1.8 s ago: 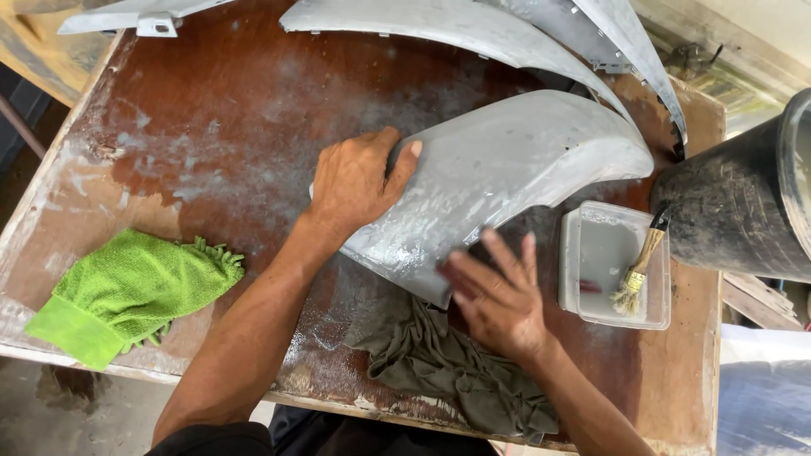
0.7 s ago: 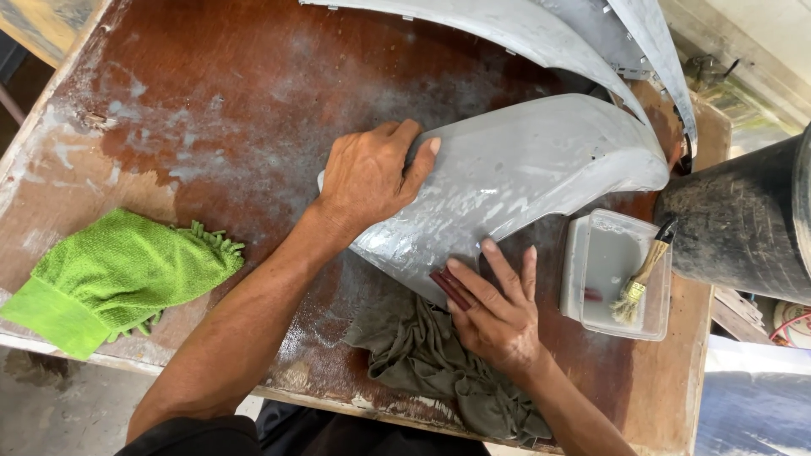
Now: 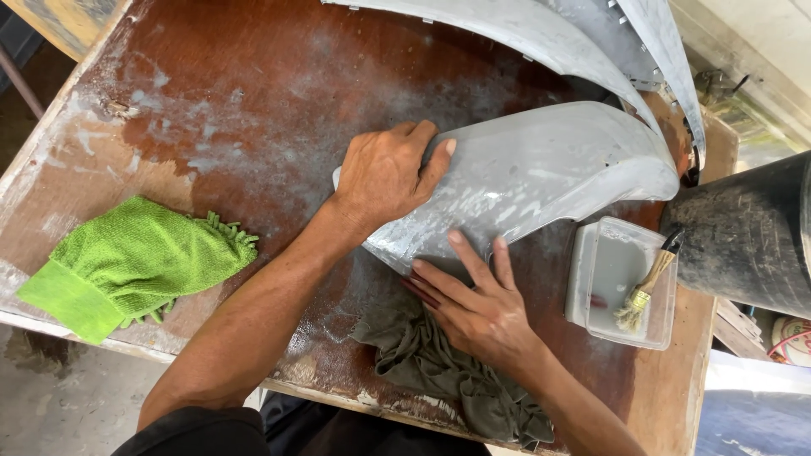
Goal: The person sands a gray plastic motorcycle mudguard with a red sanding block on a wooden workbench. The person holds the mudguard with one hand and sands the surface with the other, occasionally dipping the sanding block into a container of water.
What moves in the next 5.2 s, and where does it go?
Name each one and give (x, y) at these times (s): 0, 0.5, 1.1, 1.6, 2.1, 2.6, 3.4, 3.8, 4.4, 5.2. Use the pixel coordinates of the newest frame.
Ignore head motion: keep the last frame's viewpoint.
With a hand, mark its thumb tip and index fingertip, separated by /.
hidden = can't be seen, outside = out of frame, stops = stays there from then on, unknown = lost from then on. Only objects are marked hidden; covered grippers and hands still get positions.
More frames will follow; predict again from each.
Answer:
red sanding block: (422, 290) (409, 278) (410, 278) (415, 276) (419, 277) (447, 294) (471, 272) (482, 259) (493, 271) (494, 255)
right hand: (433, 299)/(415, 280) (420, 288)/(399, 269) (423, 291)/(399, 272) (425, 286)/(408, 270) (432, 292)/(414, 270) (450, 296)/(438, 284) (467, 284)/(463, 270) (477, 270)/(474, 255) (487, 282)/(481, 271) (483, 271)/(484, 254)

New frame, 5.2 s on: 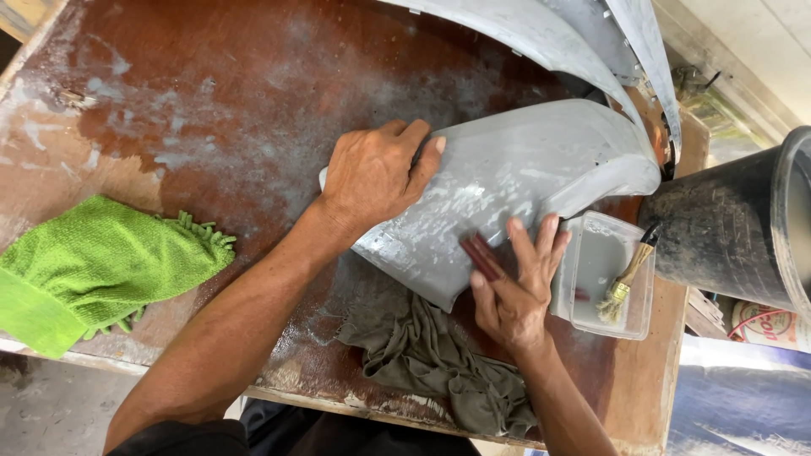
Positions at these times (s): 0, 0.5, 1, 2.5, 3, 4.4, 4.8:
red sanding block: (483, 257) (472, 259) (450, 272) (414, 285) (410, 282) (434, 277) (446, 289)
right hand: (472, 273)/(472, 256) (465, 276)/(463, 256) (451, 284)/(443, 264) (420, 296)/(405, 278) (418, 290)/(402, 273) (435, 286)/(430, 272) (441, 290)/(435, 277)

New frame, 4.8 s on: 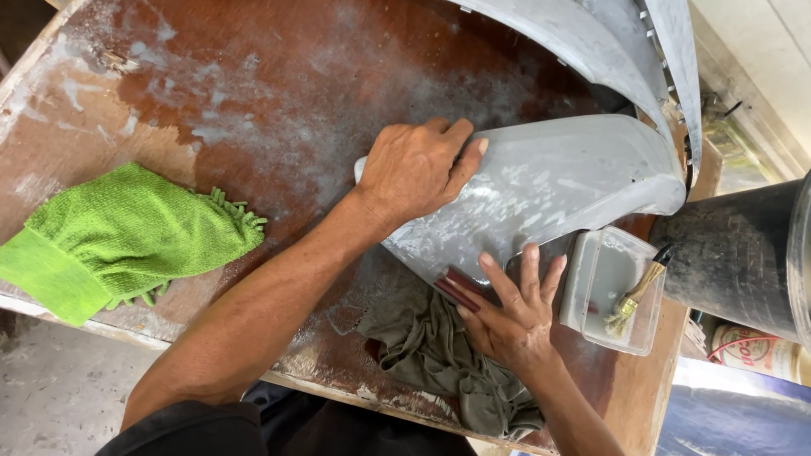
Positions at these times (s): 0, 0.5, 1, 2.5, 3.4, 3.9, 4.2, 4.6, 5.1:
gray plastic mudguard: (526, 184) (520, 186) (519, 185) (516, 185) (516, 186) (518, 190) (529, 211) stops
red sanding block: (461, 289) (465, 287) (474, 285) (501, 256) (486, 276) (601, 278) (632, 297) (604, 281) (654, 294)
left hand: (473, 150)/(447, 154) (477, 146)/(449, 150) (474, 146)/(446, 153) (468, 147)/(443, 152) (468, 147)/(444, 151) (465, 149)/(444, 148) (502, 177)/(510, 163) (597, 353)/(614, 317) (595, 336)/(589, 312)
right hand: (456, 290)/(450, 277) (468, 302)/(462, 287) (473, 300)/(469, 284) (497, 266)/(492, 250) (483, 289)/(483, 277) (597, 291)/(583, 267) (631, 307)/(621, 288) (600, 293)/(592, 291) (649, 308)/(647, 294)

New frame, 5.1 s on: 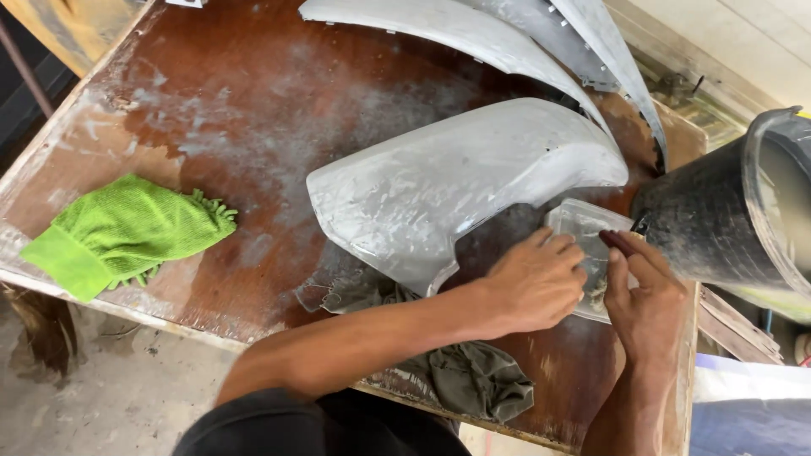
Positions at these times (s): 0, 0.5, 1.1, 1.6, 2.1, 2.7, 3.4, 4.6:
gray plastic mudguard: (466, 175) (456, 163) (446, 159) (448, 153) (450, 156) stops
red sanding block: (615, 242) (420, 267) (422, 272) (415, 266) (400, 253) (387, 251) (399, 263) (408, 247)
left hand: (571, 293)/(565, 274) (391, 146)/(392, 132) (384, 145)/(369, 155) (383, 142)/(374, 149) (386, 143)/(377, 150) stops
right hand: (614, 256)/(609, 243) (426, 281)/(426, 282) (421, 283)/(419, 270) (415, 273)/(411, 263) (398, 261)/(391, 243) (395, 264)/(376, 243) (406, 274)/(387, 254) (410, 257)/(403, 245)

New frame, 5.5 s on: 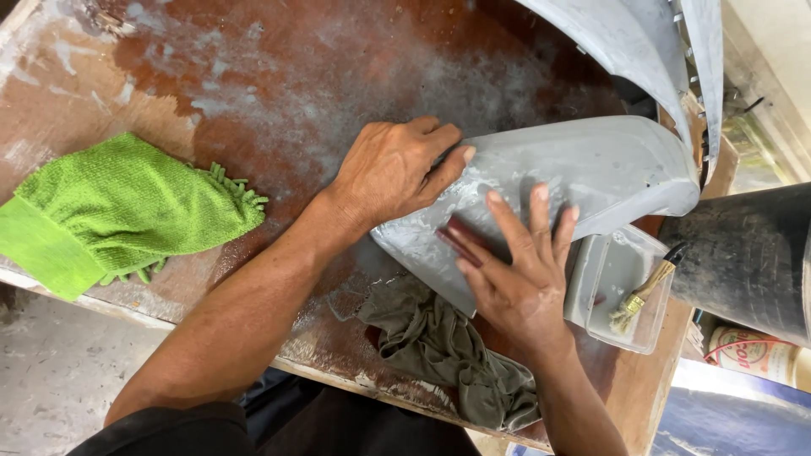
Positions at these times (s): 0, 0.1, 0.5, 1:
red sanding block: (464, 239) (479, 235) (470, 295) (478, 288)
right hand: (464, 250)/(463, 254) (470, 252)/(477, 254) (466, 307)/(474, 303) (473, 299)/(485, 308)

